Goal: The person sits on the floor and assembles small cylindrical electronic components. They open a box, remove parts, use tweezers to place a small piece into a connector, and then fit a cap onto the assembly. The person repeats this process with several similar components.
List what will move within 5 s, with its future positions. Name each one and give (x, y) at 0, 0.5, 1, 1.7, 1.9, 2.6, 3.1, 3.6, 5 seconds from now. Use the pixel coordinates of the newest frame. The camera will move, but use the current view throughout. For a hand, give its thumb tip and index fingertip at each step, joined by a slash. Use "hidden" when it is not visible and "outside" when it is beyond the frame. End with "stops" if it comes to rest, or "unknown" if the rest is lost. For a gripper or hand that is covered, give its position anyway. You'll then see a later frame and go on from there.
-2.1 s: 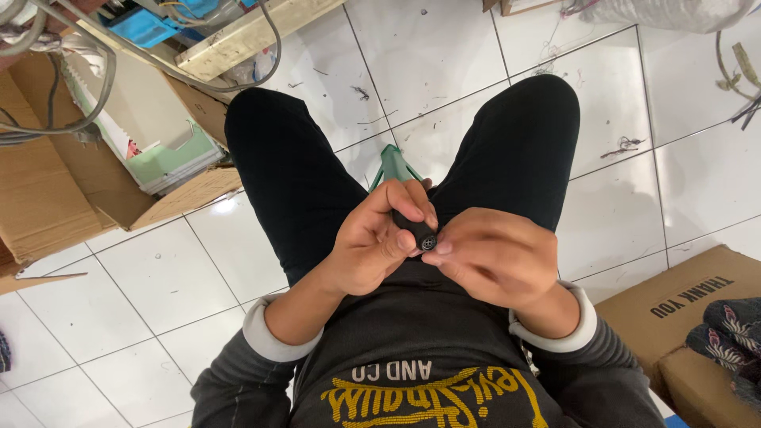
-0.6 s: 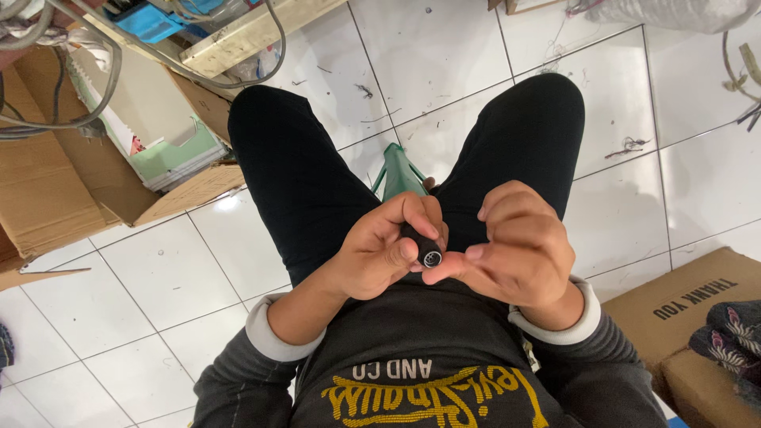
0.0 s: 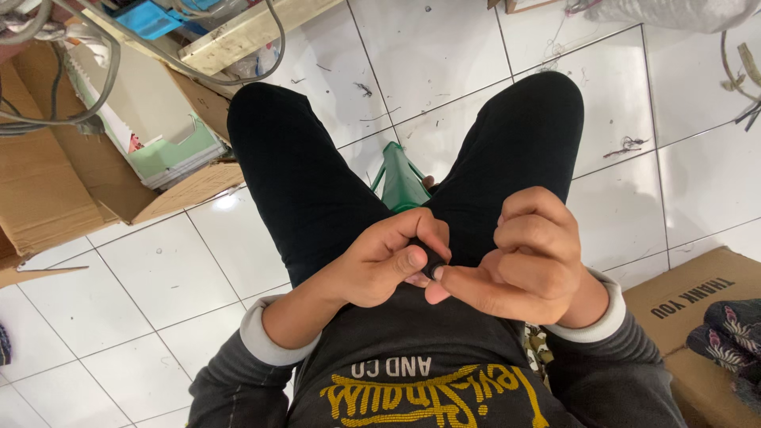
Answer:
black cylindrical spool: (429, 260) (430, 261) (411, 239) (385, 215) (383, 214) (385, 195) (402, 189) (412, 194) (411, 205)
left hand: (418, 254)/(439, 259) (415, 232)/(438, 261) (399, 244)/(406, 225) (395, 237)/(383, 196) (371, 213)/(378, 183) (369, 176)/(396, 163) (383, 172)/(401, 181) (393, 192)/(396, 183) (424, 219)/(418, 182)
right hand: (420, 290)/(438, 274) (422, 307)/(461, 260) (414, 255)/(430, 234) (417, 237)/(445, 211) (396, 238)/(407, 191) (391, 231)/(398, 165) (403, 211)/(407, 174) (413, 205)/(402, 183) (417, 221)/(420, 192)

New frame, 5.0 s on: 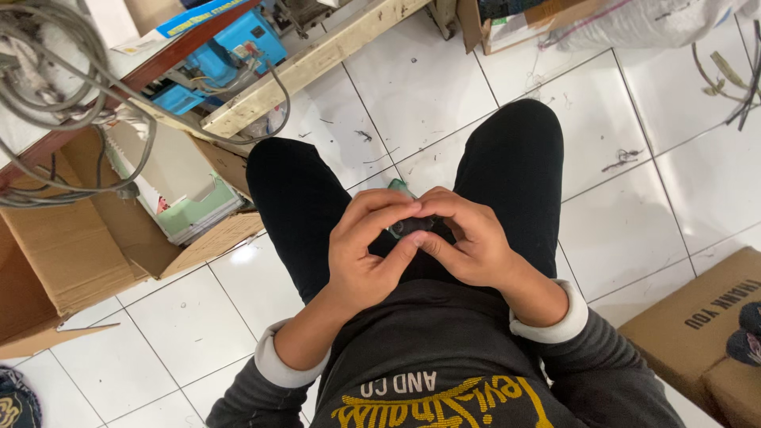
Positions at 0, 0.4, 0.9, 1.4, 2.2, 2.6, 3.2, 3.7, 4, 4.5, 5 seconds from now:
black cylindrical spool: (410, 226) (419, 216) (411, 189) outside hidden hidden outside stops
navy blue cylindrical spool: outside outside outside outside outside outside outside (400, 183) (426, 195) (424, 207) (424, 221)
left hand: (422, 236)/(412, 202) (417, 237)/(408, 216) (410, 199)/(390, 195) outside outside outside outside (457, 193)/(449, 171) (436, 216)/(438, 181) (429, 216)/(432, 193) (431, 229)/(436, 206)
right hand: (417, 240)/(416, 212) (426, 227)/(422, 197) (405, 193)/(400, 181) (379, 143)/(369, 146) (387, 118)/(369, 141) (380, 121)/(365, 144) (390, 117)/(382, 123) (459, 178)/(461, 169) (455, 200)/(467, 193) (434, 214)/(447, 202) (434, 225)/(443, 220)

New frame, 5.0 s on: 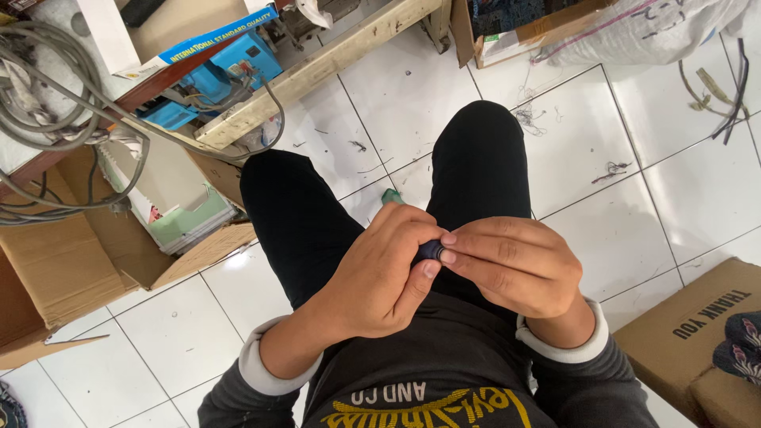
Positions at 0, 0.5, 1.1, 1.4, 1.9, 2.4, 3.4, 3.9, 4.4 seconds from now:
navy blue cylindrical spool: (429, 251) (424, 257) (417, 258) (419, 273) (425, 299) (411, 286) (404, 250) (412, 246) (422, 256)
left hand: (438, 261)/(443, 237) (431, 272)/(438, 249) (417, 260)/(431, 265) (429, 283)/(430, 270) (445, 317)/(435, 284) (416, 297)/(420, 287) (411, 261)/(422, 244) (447, 245)/(405, 235) (460, 267)/(418, 241)
right hand: (441, 258)/(451, 253) (427, 261)/(440, 257) (453, 266)/(446, 246) (432, 282)/(429, 259) (441, 314)/(437, 288) (445, 295)/(434, 262) (410, 156)/(391, 159) (412, 176)/(395, 166) (440, 239)/(415, 240)

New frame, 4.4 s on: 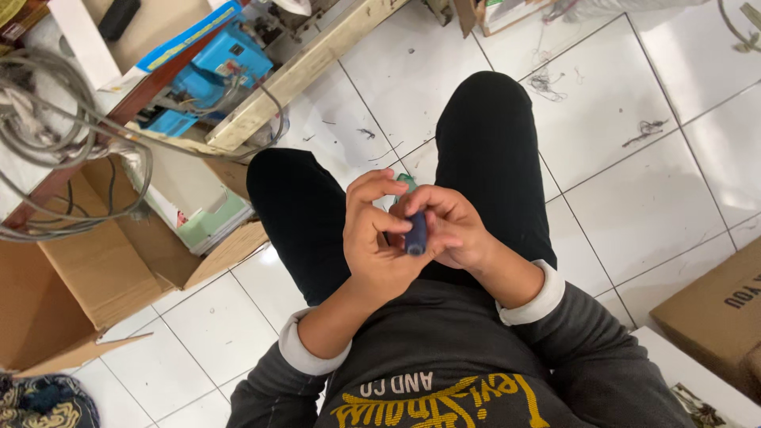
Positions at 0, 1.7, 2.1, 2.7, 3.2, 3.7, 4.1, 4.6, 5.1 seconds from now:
navy blue cylindrical spool: (416, 232) (412, 164) (377, 184) (388, 184) (379, 171) (372, 177) (371, 172) (375, 179) hidden
right hand: (432, 212)/(408, 216) (396, 103)/(386, 154) (368, 159)/(364, 165) (380, 173)/(373, 163) (363, 142)/(357, 140) (356, 146)/(354, 147) (345, 167)/(350, 166) (356, 175)/(359, 172) (375, 189)/(375, 185)

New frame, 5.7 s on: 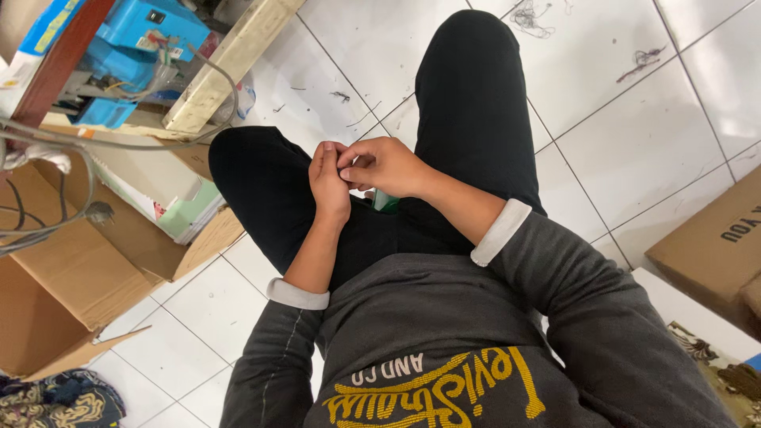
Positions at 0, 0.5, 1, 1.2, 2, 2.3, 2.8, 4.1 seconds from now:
navy blue cylindrical spool: hidden (339, 164) (331, 159) (334, 163) (359, 215) (365, 222) (378, 221) (393, 214)
left hand: (324, 120)/(350, 134) (316, 118)/(349, 121) (357, 144)/(345, 123) (359, 154)/(357, 141) (384, 221)/(368, 199) (398, 231)/(378, 203) (393, 232)/(374, 207) (409, 223)/(400, 198)
right hand: (329, 171)/(324, 166) (325, 155)/(314, 153) (332, 148)/(325, 137) (333, 153)/(327, 134) (375, 195)/(352, 165) (385, 215)/(360, 170) (396, 208)/(365, 180) (418, 204)/(397, 183)

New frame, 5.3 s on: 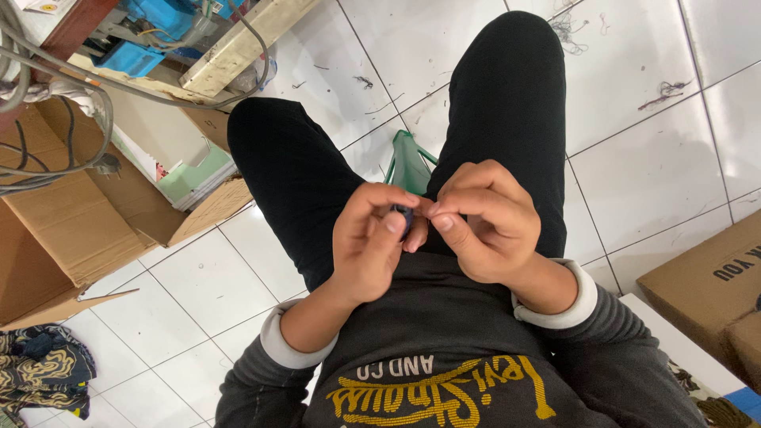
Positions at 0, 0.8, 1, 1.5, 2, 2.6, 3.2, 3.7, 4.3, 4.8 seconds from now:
navy blue cylindrical spool: (402, 219) (386, 206) (386, 208) (371, 205) (400, 204) (403, 209) (421, 222) (436, 234) (439, 230) (449, 229)
left hand: (393, 217)/(409, 204) (366, 185)/(386, 179) (367, 186)/(388, 181) (353, 184)/(370, 191) (405, 208)/(417, 197) (412, 213)/(421, 193) (441, 232)/(435, 217) (447, 248)/(423, 234) (455, 249)/(426, 236) (460, 241)/(437, 241)
right hand: (433, 214)/(437, 205) (448, 153)/(440, 125) (421, 217)/(423, 200) (450, 145)/(455, 114) (411, 206)/(417, 196) (419, 211)/(428, 201) (446, 225)/(420, 180) (458, 228)/(391, 174) (465, 227)/(429, 175) (475, 227)/(424, 184)

